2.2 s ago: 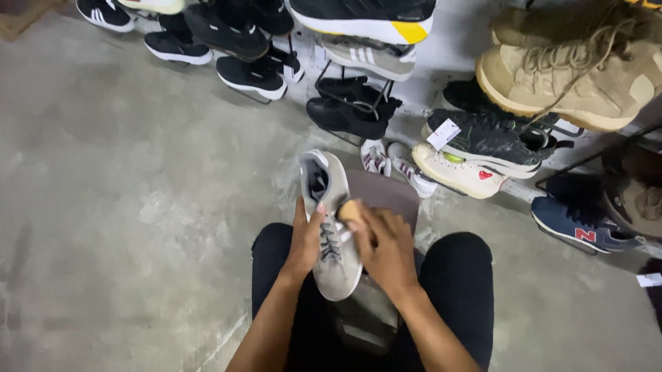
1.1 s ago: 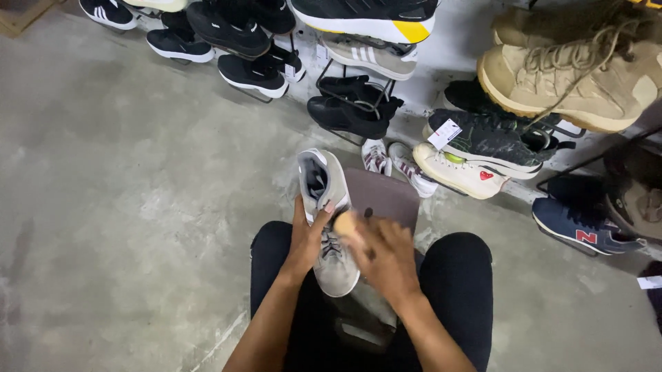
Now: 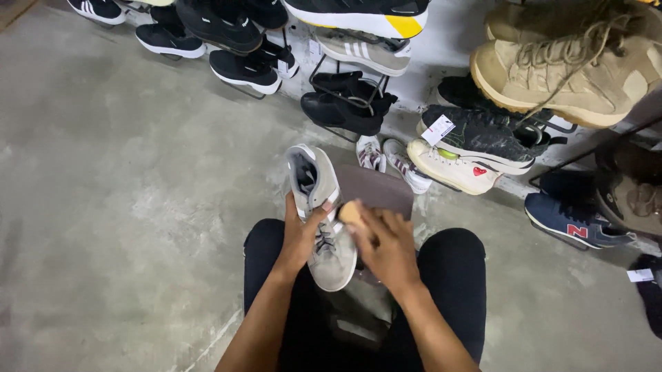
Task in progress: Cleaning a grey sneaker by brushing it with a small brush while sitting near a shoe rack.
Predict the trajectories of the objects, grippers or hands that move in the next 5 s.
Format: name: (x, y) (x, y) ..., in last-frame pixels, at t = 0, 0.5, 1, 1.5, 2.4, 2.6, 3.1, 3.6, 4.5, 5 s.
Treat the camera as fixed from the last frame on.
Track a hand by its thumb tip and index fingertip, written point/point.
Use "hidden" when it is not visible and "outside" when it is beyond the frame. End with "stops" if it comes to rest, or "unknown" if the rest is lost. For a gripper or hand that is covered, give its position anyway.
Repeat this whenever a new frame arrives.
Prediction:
grey sneaker with white stripes: (322, 218) (324, 215) (318, 209) (313, 204) (316, 212) (323, 218) (330, 238) (337, 232) (332, 146) (329, 143)
small wooden shoe brush: (355, 218) (356, 225) (342, 254) (353, 243) (358, 239) (357, 224) (359, 229) (358, 219) (359, 172) (350, 173)
left hand: (332, 198)/(304, 179) (335, 195)/(303, 181) (321, 195)/(294, 180) (318, 192)/(280, 184) (319, 181)/(296, 173) (321, 188)/(309, 178) (322, 214)/(334, 218) (333, 210)/(341, 213) (335, 116)/(315, 116) (328, 122)/(309, 120)
right hand: (351, 230)/(357, 206) (353, 237)/(358, 213) (337, 262)/(341, 243) (346, 253)/(358, 232) (356, 248)/(362, 227) (354, 234)/(361, 212) (357, 241)/(362, 216) (358, 230)/(365, 212) (353, 181)/(357, 160) (345, 180)/(343, 161)

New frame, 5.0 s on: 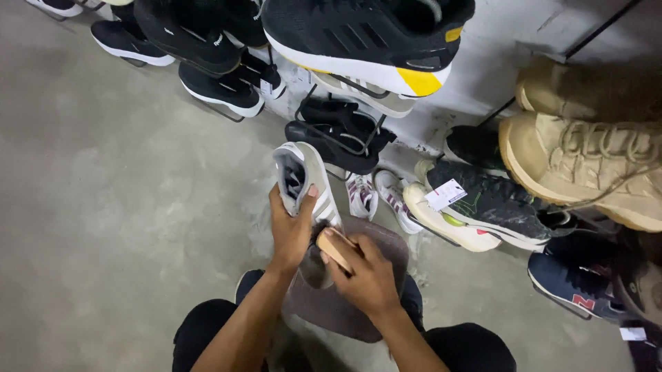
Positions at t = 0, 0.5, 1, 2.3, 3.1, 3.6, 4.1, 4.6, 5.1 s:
grey sneaker with white stripes: (311, 212) (307, 213) (309, 213) (314, 204) (321, 209) (325, 213) (329, 215) stops
small wooden shoe brush: (336, 247) (352, 239) (335, 249) (362, 230) (353, 238) (370, 224) (357, 236) (366, 228) (371, 226)
left hand: (312, 190)/(289, 177) (309, 192)/(282, 178) (316, 183)/(275, 181) (316, 176)/(275, 176) (327, 181)/(285, 176) (331, 181)/(294, 176) (334, 185)/(301, 177) (341, 186)/(306, 179) (341, 188)/(309, 182)
right hand: (329, 254)/(329, 233) (344, 243)/(350, 220) (328, 255)/(330, 241) (355, 239)/(369, 215) (344, 243)/(354, 222) (363, 227)/(377, 210) (344, 243)/(356, 217) (355, 233)/(370, 212) (361, 232)/(374, 213)

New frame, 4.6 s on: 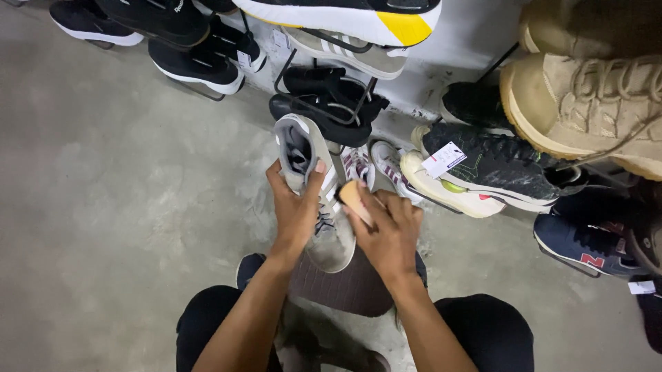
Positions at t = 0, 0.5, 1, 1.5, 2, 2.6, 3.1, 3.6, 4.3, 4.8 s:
grey sneaker with white stripes: (319, 194) (320, 196) (319, 196) (325, 198) (322, 199) (324, 196) (315, 192) (306, 189) (304, 189) (301, 186)
left hand: (325, 160)/(289, 156) (324, 162)/(292, 159) (324, 162)/(288, 159) (328, 163)/(289, 158) (329, 165)/(291, 161) (333, 164)/(294, 159) (314, 161)/(276, 162) (303, 161)/(270, 165) (303, 162)/(270, 166) (308, 161)/(274, 167)
right hand: (347, 210)/(360, 187) (353, 209)/(365, 187) (343, 217)/(353, 192) (358, 203)/(373, 182) (352, 214)/(359, 195) (355, 210)/(369, 186) (353, 209)/(369, 186) (353, 213)/(364, 187) (358, 203)/(373, 185) (340, 209)/(354, 187)

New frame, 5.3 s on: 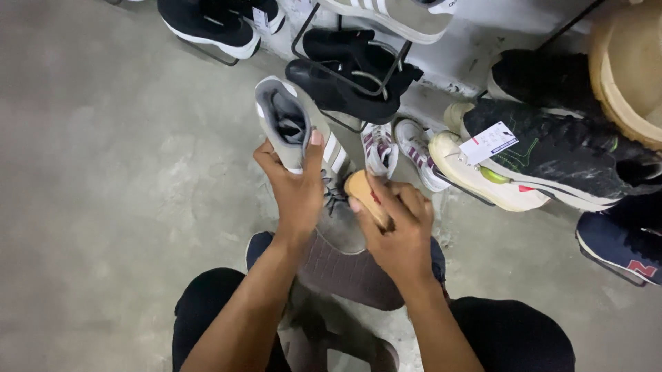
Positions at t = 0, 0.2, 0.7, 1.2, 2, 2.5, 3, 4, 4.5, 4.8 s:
grey sneaker with white stripes: (314, 165) (319, 166) (328, 168) (329, 172) (337, 174) (331, 169) (338, 174) (350, 181) (348, 178) (342, 176)
small wooden shoe brush: (367, 197) (376, 189) (386, 191) (379, 197) (402, 188) (392, 189) (400, 188) (406, 187) (405, 193) (390, 195)
left hand: (321, 136)/(285, 140) (329, 139)/(289, 139) (334, 136)/(298, 136) (328, 139)/(298, 140) (324, 133)/(303, 140) (330, 135)/(304, 140) (329, 132)/(306, 140) (357, 152)/(330, 147) (357, 151)/(324, 144) (358, 153)/(323, 145)
right hand: (354, 201)/(370, 174) (365, 190)/(385, 169) (375, 193)/(392, 170) (379, 197)/(385, 178) (407, 179)/(410, 167) (391, 188)/(406, 167) (396, 187)/(414, 164) (402, 184)/(423, 163) (399, 191)/(421, 167) (382, 195)/(403, 176)

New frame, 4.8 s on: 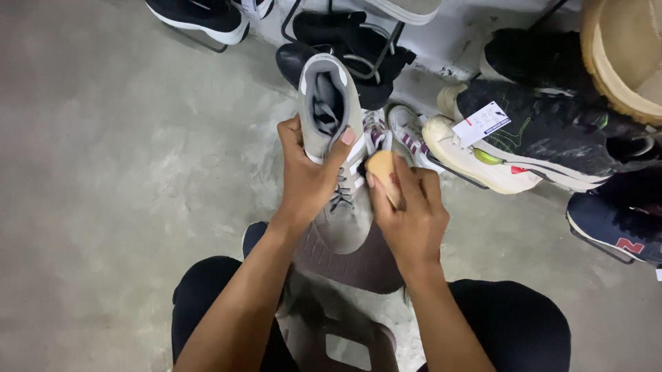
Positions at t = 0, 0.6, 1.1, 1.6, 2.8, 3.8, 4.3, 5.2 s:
grey sneaker with white stripes: (336, 158) (348, 168) (353, 174) (360, 179) (362, 192) (334, 215) (337, 184) (347, 182)
small wooden shoe brush: (385, 178) (402, 171) (401, 174) (388, 181) (403, 171) (369, 183) (398, 147) (385, 157)
left hand: (352, 134)/(316, 127) (362, 140)/(327, 131) (354, 139)/(330, 136) (363, 140)/(342, 143) (364, 152)/(347, 154) (321, 171)/(309, 176) (318, 143)/(307, 150) (331, 148)/(316, 152)
right hand: (377, 177)/(397, 158) (396, 165)/(420, 146) (398, 176)/(414, 150) (378, 185)/(400, 158) (393, 171)/(420, 145) (371, 184)/(386, 162) (392, 151)/(412, 124) (379, 167)/(389, 133)

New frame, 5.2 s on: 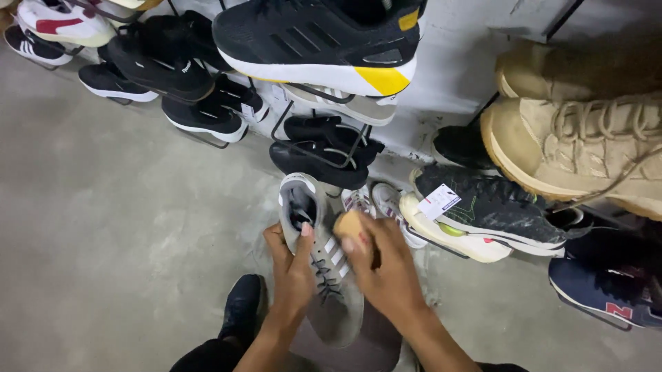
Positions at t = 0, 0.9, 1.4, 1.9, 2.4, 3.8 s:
small wooden shoe brush: (355, 235) (350, 239) (350, 245) (357, 233) (348, 240) (350, 266)
left hand: (305, 229)/(295, 232) (305, 227)/(296, 231) (306, 227)/(297, 233) (306, 230)/(300, 237) (309, 227)/(306, 235) (312, 233)/(316, 235)
right hand: (348, 244)/(358, 213) (336, 246)/(352, 221) (340, 251)/(351, 223) (347, 241)/(363, 214) (337, 250)/(351, 222) (341, 274)/(346, 241)

